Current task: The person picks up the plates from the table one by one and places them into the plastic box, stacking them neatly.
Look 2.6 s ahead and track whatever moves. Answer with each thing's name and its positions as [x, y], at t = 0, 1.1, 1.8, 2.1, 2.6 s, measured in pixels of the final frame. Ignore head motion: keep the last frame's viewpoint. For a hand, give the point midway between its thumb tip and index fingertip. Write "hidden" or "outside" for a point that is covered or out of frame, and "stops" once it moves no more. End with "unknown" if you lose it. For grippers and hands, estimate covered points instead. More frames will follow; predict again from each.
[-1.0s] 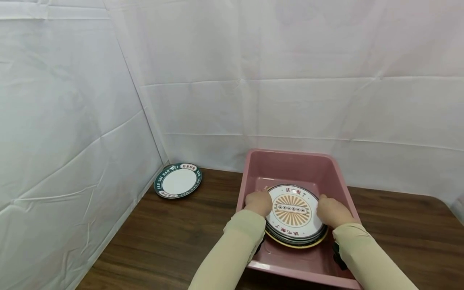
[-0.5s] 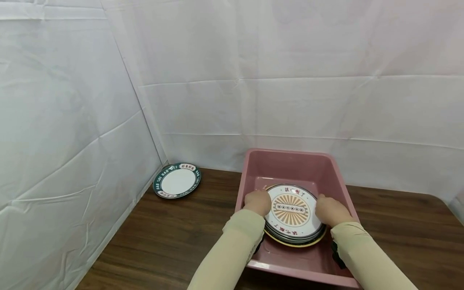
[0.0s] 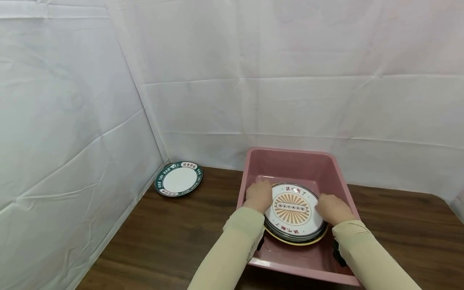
white plate with green lettered rim: [179, 179] [179, 179] [176, 182] [178, 191] hidden
left hand: [267, 182] [162, 192] [172, 191] [171, 198] unknown
right hand: [318, 198] [386, 232] [402, 223] [396, 219] unknown

